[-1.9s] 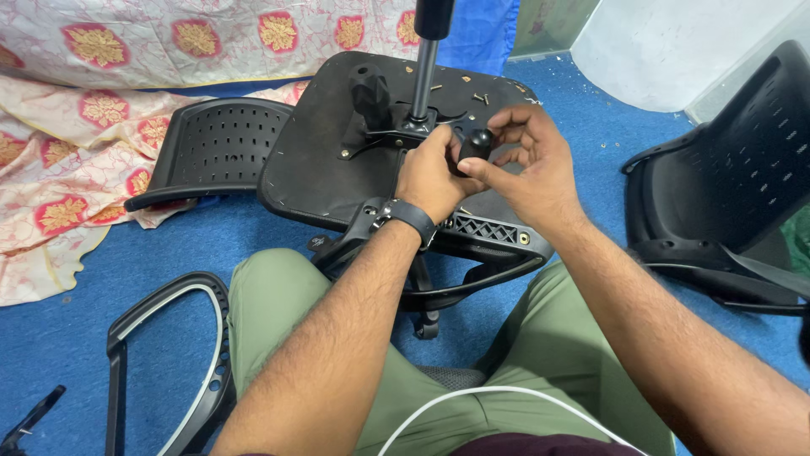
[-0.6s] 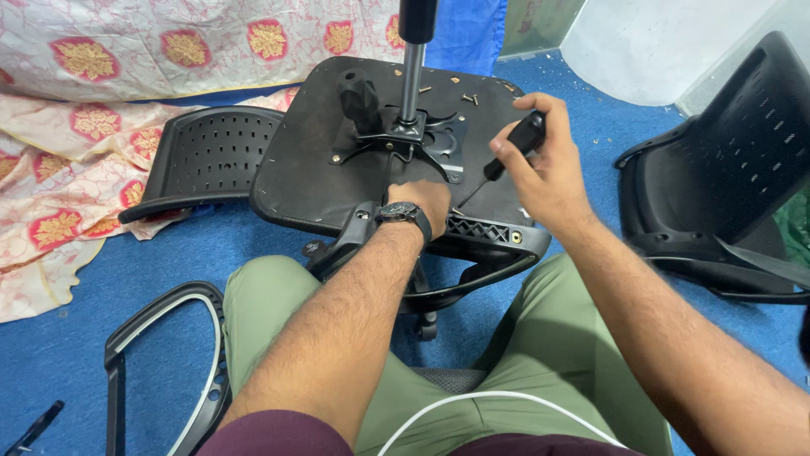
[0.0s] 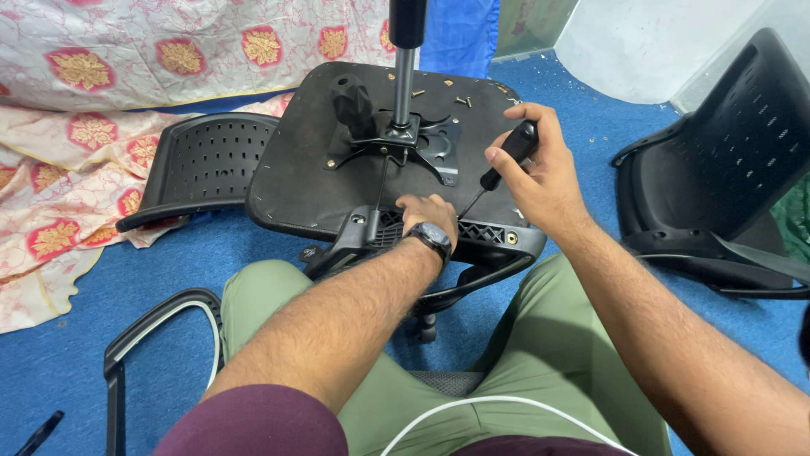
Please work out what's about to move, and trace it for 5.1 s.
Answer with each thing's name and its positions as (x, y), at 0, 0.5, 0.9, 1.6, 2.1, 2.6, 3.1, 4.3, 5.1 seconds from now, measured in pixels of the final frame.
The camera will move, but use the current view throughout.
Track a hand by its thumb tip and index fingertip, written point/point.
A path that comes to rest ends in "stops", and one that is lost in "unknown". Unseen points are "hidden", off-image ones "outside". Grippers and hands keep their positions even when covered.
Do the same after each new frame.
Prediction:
left hand: (442, 231)/(433, 209) (441, 235)/(437, 228) (451, 216)/(457, 213) (443, 233)/(440, 223) (446, 235)/(445, 228) (453, 218)/(457, 215) (443, 233)/(448, 219) stops
right hand: (492, 153)/(510, 115) (490, 156)/(506, 118) (491, 158)/(507, 119) (484, 161)/(500, 124) (482, 163)/(497, 125) stops

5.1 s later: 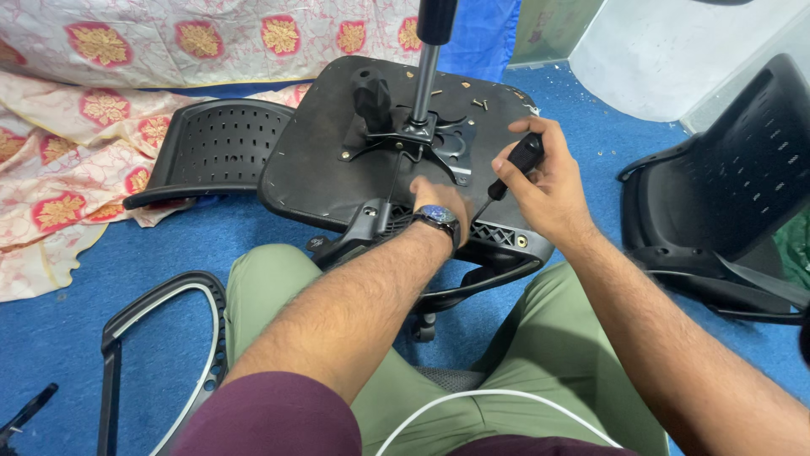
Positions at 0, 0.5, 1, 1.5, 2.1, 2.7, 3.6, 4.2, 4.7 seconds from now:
black-handled screwdriver: (510, 172) (508, 172) (509, 173) (512, 171) (514, 172) (476, 142) (403, 206) (450, 160) (469, 151)
left hand: (454, 226)/(452, 214) (463, 224)/(464, 218) (450, 227)/(450, 220) (460, 230)/(461, 223) (448, 231)/(447, 218) (445, 151)/(458, 135) (420, 203)/(407, 205) (470, 163)/(458, 161) (481, 170)/(467, 162)
right hand: (499, 165)/(514, 131) (497, 165)/(513, 129) (497, 164)/(512, 129) (498, 164)/(514, 128) (502, 164)/(519, 129) (473, 166)/(493, 114) (462, 218)/(468, 216) (469, 220)/(478, 215) (471, 221)/(466, 215)

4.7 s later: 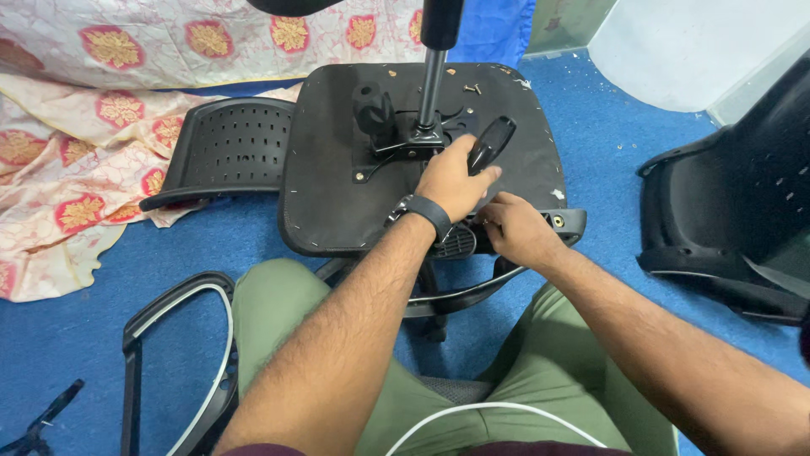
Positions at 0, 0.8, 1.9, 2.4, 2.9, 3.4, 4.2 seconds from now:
black-handled screwdriver: (483, 152) (474, 179) (477, 195) (466, 159) (468, 144) (442, 154) (424, 165)
left hand: (495, 172)/(482, 163) (483, 202)/(470, 182) (487, 211)/(474, 192) (480, 171)/(472, 171) (461, 175)/(466, 130) (439, 182)/(439, 154) (437, 189)/(413, 170)
right hand: (486, 223)/(480, 216) (482, 219)/(496, 214) (480, 219)/(488, 213) (517, 185)/(520, 175) (470, 151)/(489, 99) (442, 174)/(449, 119) (428, 188)/(416, 133)

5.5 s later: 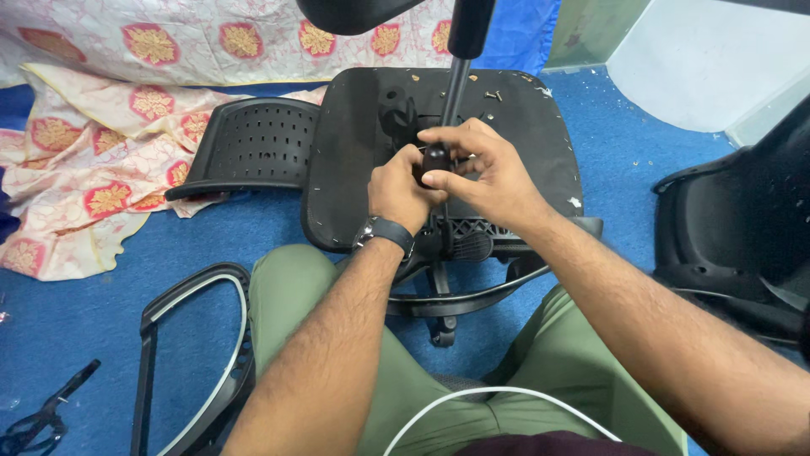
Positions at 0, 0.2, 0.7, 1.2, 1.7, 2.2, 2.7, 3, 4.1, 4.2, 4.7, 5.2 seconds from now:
black-handled screwdriver: (435, 162) (432, 164) (447, 167) (448, 166) (459, 170) (446, 165) (451, 154) (453, 167) (454, 163) (449, 165) (461, 165) (458, 160)
left hand: (442, 190)/(426, 167) (443, 173)/(427, 159) (458, 190)/(454, 157) (455, 198)/(451, 151) (462, 195)/(441, 179) (465, 190)/(441, 169) (460, 178)/(457, 126) (471, 190)/(457, 154) (467, 189)/(449, 167) (461, 187)/(447, 163) (467, 203)/(444, 186) (460, 191)/(450, 172)
right hand: (428, 183)/(426, 140) (418, 181)/(431, 152) (454, 163)/(457, 139) (464, 160)/(467, 129) (444, 184)/(457, 150) (457, 168)/(461, 145) (469, 158)/(461, 124) (444, 179)/(441, 145) (450, 178)/(454, 144) (445, 180)/(447, 146) (448, 183)/(459, 144) (461, 169)/(462, 132)

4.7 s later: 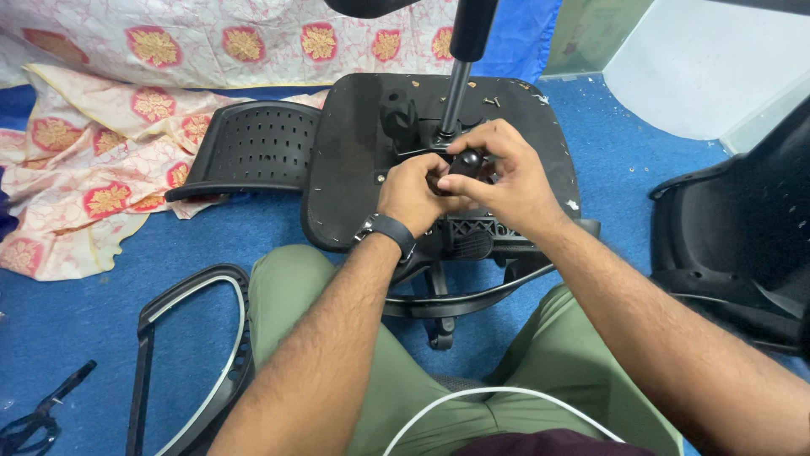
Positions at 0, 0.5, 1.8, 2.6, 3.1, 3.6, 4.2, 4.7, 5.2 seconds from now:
black-handled screwdriver: (459, 168) (457, 163) (457, 167) (455, 164) (451, 166) (453, 172) (452, 172) (452, 168) (495, 150)
left hand: (465, 206)/(442, 189) (459, 194)/(449, 175) (454, 209)/(440, 188) (458, 198)/(459, 163) (458, 201)/(445, 183) (465, 204)/(453, 175) (457, 207)/(434, 189) (456, 205)/(435, 188) (425, 224)/(432, 203)
right hand: (446, 186)/(458, 147) (460, 172)/(461, 136) (451, 178)/(455, 146) (461, 171)/(472, 134) (457, 173)/(461, 139) (443, 187)/(460, 151) (443, 186)/(448, 151) (450, 183)/(453, 141) (484, 153)/(504, 102)

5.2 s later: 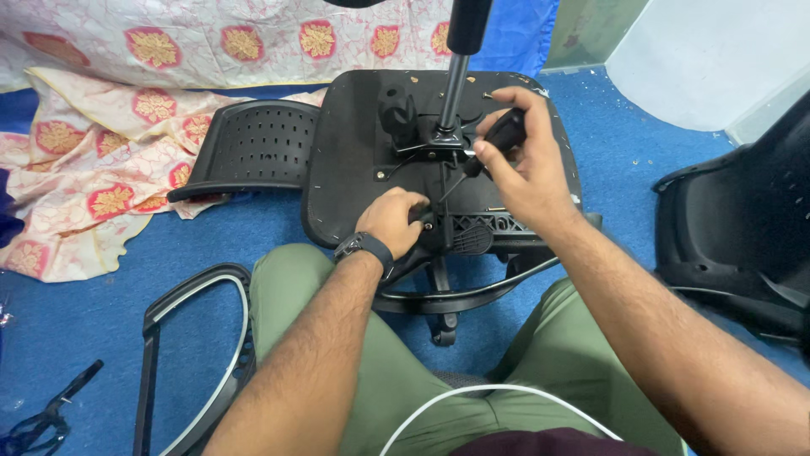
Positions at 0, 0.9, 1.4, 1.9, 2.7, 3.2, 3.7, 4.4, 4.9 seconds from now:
black-handled screwdriver: (490, 146) (503, 170) (503, 171) (503, 171) (505, 169) (504, 168) (503, 168) (503, 168) (546, 171)
metal screw: (428, 227) hidden hidden hidden hidden hidden hidden hidden (464, 192)
left hand: (422, 222)/(429, 200) (430, 227)/(418, 221) (429, 232)/(432, 220) (418, 226)/(416, 219) (426, 228)/(425, 222) (418, 238)/(415, 232) (424, 231)/(423, 227) (423, 207)/(412, 213) (461, 188)/(453, 192)
right hand: (479, 149)/(498, 97) (491, 169)/(502, 137) (490, 167)/(506, 136) (492, 169)/(506, 136) (491, 168)/(506, 134) (493, 169)/(510, 134) (490, 167)/(506, 133) (492, 167)/(510, 131) (534, 159)/(547, 152)

